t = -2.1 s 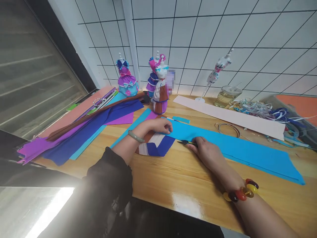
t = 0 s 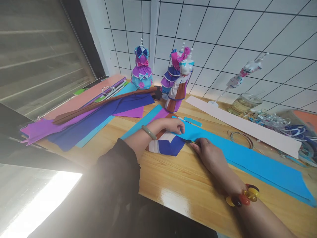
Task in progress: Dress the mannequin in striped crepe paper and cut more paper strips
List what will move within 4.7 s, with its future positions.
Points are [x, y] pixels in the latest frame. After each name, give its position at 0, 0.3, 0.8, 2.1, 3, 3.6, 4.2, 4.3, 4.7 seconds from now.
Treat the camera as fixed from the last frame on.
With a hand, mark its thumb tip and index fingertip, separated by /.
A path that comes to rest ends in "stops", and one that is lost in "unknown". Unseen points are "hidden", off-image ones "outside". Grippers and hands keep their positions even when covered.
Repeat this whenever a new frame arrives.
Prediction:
black scissors: [190, 141] [189, 141] [188, 141] [182, 138] [178, 135] [177, 134] [175, 132] stops
wide turquoise crepe paper strip: [237, 154] [236, 154] [234, 153] [229, 152] [226, 151] [225, 151] stops
left hand: [179, 134]/[183, 134] [180, 134]/[183, 134] [180, 134]/[184, 134] [181, 134]/[183, 135] [186, 132]/[177, 132] [190, 129]/[179, 133] [193, 123]/[180, 133] [193, 123]/[180, 134] [192, 122]/[183, 134]
right hand: [191, 144]/[196, 145] [190, 143]/[195, 145] [188, 143]/[194, 144] [181, 139]/[188, 139] [178, 139]/[185, 138] [177, 138]/[185, 137] [176, 135]/[181, 133] stops

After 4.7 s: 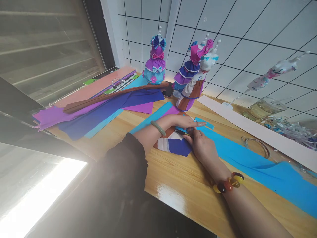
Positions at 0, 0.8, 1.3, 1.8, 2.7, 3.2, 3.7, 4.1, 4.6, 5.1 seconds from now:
black scissors: [184, 132] [193, 140] [185, 134] [182, 133] [203, 146] hidden hidden hidden hidden hidden
wide turquoise crepe paper strip: [240, 157] [241, 158] [240, 158] [239, 158] [252, 161] [258, 162] [232, 152] [216, 143] [212, 142] [213, 148]
multicolor striped crepe paper sheet: [169, 134] [169, 134] [169, 134] [169, 134] [169, 134] [169, 134] [169, 134] [168, 136] [165, 136] [156, 144]
left hand: [208, 124]/[194, 134] [206, 126]/[195, 134] [207, 124]/[196, 134] [206, 126]/[197, 134] [205, 124]/[197, 133] [202, 136]/[199, 134] [188, 142]/[187, 134] [164, 133]/[156, 124] [155, 124]/[151, 124] [147, 123]/[139, 122]
right hand: [185, 137]/[191, 132] [192, 142]/[200, 143] [186, 138]/[194, 135] [182, 136]/[189, 134] [199, 148]/[203, 148] unknown

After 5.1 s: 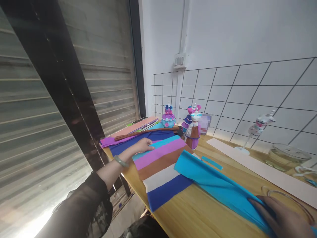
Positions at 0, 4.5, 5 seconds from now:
wide turquoise crepe paper strip: [220, 188] [222, 185] [236, 194]
multicolor striped crepe paper sheet: [161, 167] [139, 132] [139, 132]
left hand: [156, 149]/[152, 149] [191, 169]/[194, 162] [194, 166]/[197, 157]
right hand: [252, 201]/[253, 206] [250, 200]/[248, 202] [251, 197]/[250, 190]

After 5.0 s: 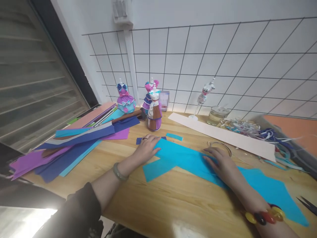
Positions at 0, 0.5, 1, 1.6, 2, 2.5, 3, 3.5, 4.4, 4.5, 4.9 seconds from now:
wide turquoise crepe paper strip: [196, 162] [193, 159] [195, 162] [188, 166] [138, 153] [109, 141] [108, 141] [108, 141] [109, 141] [109, 141] [111, 141]
narrow turquoise crepe paper strip: [218, 177] [218, 177] [218, 177] [219, 192] [209, 181] [209, 179] [214, 179] [208, 171] [187, 166] [187, 166] [189, 166]
left hand: [161, 150]/[162, 139] [161, 149]/[164, 144] [175, 150]/[174, 145] [151, 147]/[154, 148] [99, 139]/[104, 134] [102, 137]/[104, 125] [153, 192]/[158, 191] [144, 157]/[150, 144] [135, 150]/[139, 142] [137, 150]/[139, 143] [133, 144]/[138, 143]
right hand: [204, 158]/[203, 152] [200, 164]/[193, 162] [201, 167]/[194, 164] [205, 171]/[197, 167] [200, 171]/[192, 169] [200, 166]/[194, 165] [205, 167]/[196, 162] [205, 166]/[202, 165] [205, 170]/[203, 169] stops

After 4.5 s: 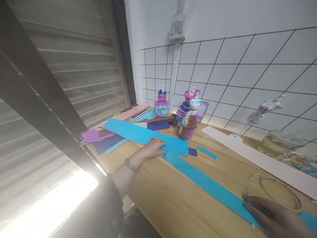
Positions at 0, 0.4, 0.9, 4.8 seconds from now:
wide turquoise crepe paper strip: [145, 136] [146, 137] [139, 134] [158, 159]
narrow turquoise crepe paper strip: [218, 190] [223, 193] [225, 195] [247, 220]
wide dark blue crepe paper strip: [152, 126] [152, 126] [152, 126] [131, 130]
left hand: [165, 152]/[167, 146] [162, 145]/[166, 145] [158, 140]/[162, 138] [120, 131]/[123, 127]

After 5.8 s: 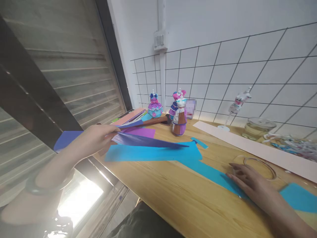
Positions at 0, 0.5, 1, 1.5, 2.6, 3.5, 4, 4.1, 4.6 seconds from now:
wide turquoise crepe paper strip: [154, 153] [154, 153] [157, 151] [151, 150] hidden [117, 139] stops
narrow turquoise crepe paper strip: [225, 182] [225, 182] [225, 182] [225, 182] [225, 182] [225, 182] [225, 182] [225, 182] [233, 173]
wide dark blue crepe paper strip: [126, 139] [164, 165] [187, 200] [184, 195] [174, 189] [201, 193] stops
small dark blue paper strip: [195, 141] [195, 141] [195, 141] [195, 141] [195, 141] [195, 141] [187, 145] [183, 141] [177, 137]
left hand: [117, 131]/[122, 130] [144, 149]/[150, 150] [151, 149]/[152, 141] [142, 149]/[138, 148] unknown
right hand: [232, 174]/[228, 167] [213, 194]/[209, 171] [210, 189]/[206, 191] [209, 188]/[206, 191] [209, 186]/[207, 192] [222, 179]/[219, 180] [219, 182]/[217, 183] stops

